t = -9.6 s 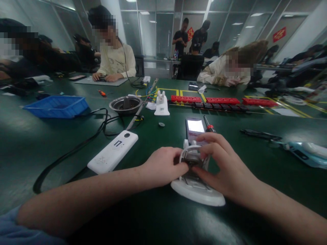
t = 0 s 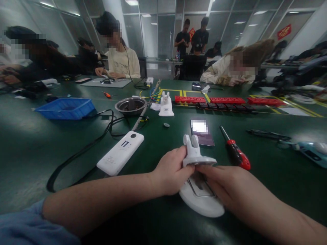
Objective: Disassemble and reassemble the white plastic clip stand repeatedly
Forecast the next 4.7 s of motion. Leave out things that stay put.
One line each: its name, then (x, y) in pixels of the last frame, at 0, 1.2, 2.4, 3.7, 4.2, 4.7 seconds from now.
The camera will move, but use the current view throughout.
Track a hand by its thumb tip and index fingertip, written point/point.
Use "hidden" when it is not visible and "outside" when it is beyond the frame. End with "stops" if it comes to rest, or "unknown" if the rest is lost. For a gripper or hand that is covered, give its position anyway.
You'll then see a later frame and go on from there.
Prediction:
white plastic clip base: (200, 187) (197, 184) (196, 187) (201, 185) (199, 167) (198, 169)
white forked hinge mount: (192, 146) (192, 148) (194, 150) (192, 145) (190, 139) (188, 140)
round metal washer: hidden hidden hidden (219, 177) (198, 154) (194, 155)
left hand: (192, 164)/(196, 159) (193, 168)/(197, 156) (192, 171)/(196, 156) (194, 164)/(200, 155) (192, 160)/(196, 150) (191, 160)/(189, 164)
right hand: (207, 178)/(192, 173) (203, 183)/(197, 186) (202, 187)/(197, 187) (226, 176)/(219, 178) (209, 156)/(202, 157) (203, 153)/(201, 157)

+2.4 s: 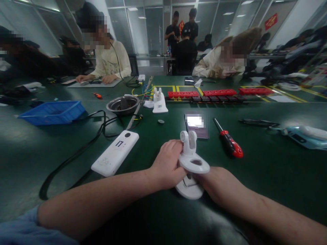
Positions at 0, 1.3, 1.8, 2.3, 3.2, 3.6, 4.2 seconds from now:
white plastic clip base: (192, 178) (196, 176) (194, 159) (193, 161) (193, 158) (192, 158) (197, 166)
white forked hinge mount: (189, 143) (186, 139) (183, 133) (181, 133) (181, 133) (180, 134) (184, 135)
round metal washer: hidden (212, 166) (191, 146) (188, 147) (189, 150) (187, 149) (191, 152)
left hand: (188, 163)/(191, 148) (189, 156)/(195, 147) (187, 153)/(191, 143) (186, 153)/(184, 157) (184, 149)/(179, 158) (183, 149)/(179, 158) (185, 152)/(179, 159)
right hand: (198, 178)/(194, 179) (219, 165)/(213, 167) (202, 147)/(196, 149) (196, 145)/(195, 149) (205, 140)/(201, 145) (202, 148)/(205, 151) (216, 152)/(215, 153)

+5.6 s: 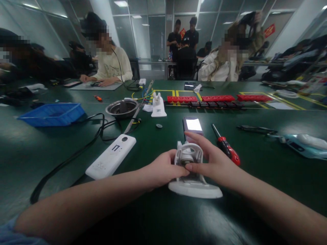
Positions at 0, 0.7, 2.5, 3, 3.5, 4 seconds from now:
white plastic clip base: (193, 177) (194, 176) (187, 162) (186, 160) (186, 159) (183, 155)
white forked hinge mount: (181, 144) (180, 145) (172, 138) (171, 139) (170, 138) (164, 142)
red and black screwdriver: (227, 148) (227, 148) hidden hidden hidden (245, 212)
left hand: (189, 174)/(190, 158) (191, 171)/(190, 158) (182, 159)/(182, 148) (181, 157)/(181, 148) (181, 157)/(183, 146) (180, 153)/(180, 146)
right hand: (188, 164)/(184, 133) (220, 136)/(228, 131) unknown

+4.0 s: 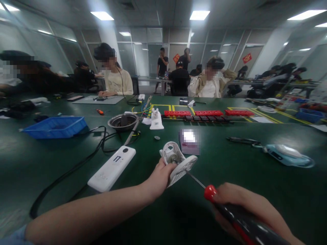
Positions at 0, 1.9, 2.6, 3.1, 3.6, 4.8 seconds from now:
white plastic clip base: (179, 164) (177, 162) (176, 162) (177, 162) (181, 163) (189, 188)
white forked hinge mount: (162, 152) (159, 155) (159, 155) hidden hidden (187, 161)
red and black screwdriver: (227, 208) hidden hidden hidden hidden (204, 142)
left hand: (176, 162)/(176, 156) (176, 160)/(172, 154) (176, 160)/(172, 154) (169, 155)/(175, 157) (176, 159)/(179, 157) (177, 185)/(180, 162)

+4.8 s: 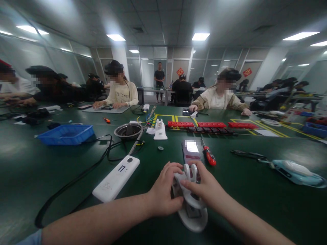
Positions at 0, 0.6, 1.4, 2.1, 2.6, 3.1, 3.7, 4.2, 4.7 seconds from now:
white plastic clip base: (193, 203) (257, 218) (272, 191) (271, 191) (271, 191) (272, 192) (272, 192) (272, 192) (216, 207)
white forked hinge mount: (191, 174) (261, 188) (278, 167) (278, 167) (285, 167) (216, 192) (143, 195) stops
left hand: (180, 199)/(184, 175) (183, 204)/(189, 172) (189, 208)/(189, 182) (170, 171)/(163, 153) (171, 171)/(165, 153) (179, 179)/(185, 168) outside outside (198, 231)/(203, 190)
right hand: (182, 181)/(186, 166) (252, 183)/(251, 176) (268, 169)/(272, 162) (268, 169)/(274, 161) (275, 164)/(287, 159) (210, 187)/(213, 167) (202, 166)/(201, 168) (281, 175)/(264, 171) (219, 193)/(210, 178)

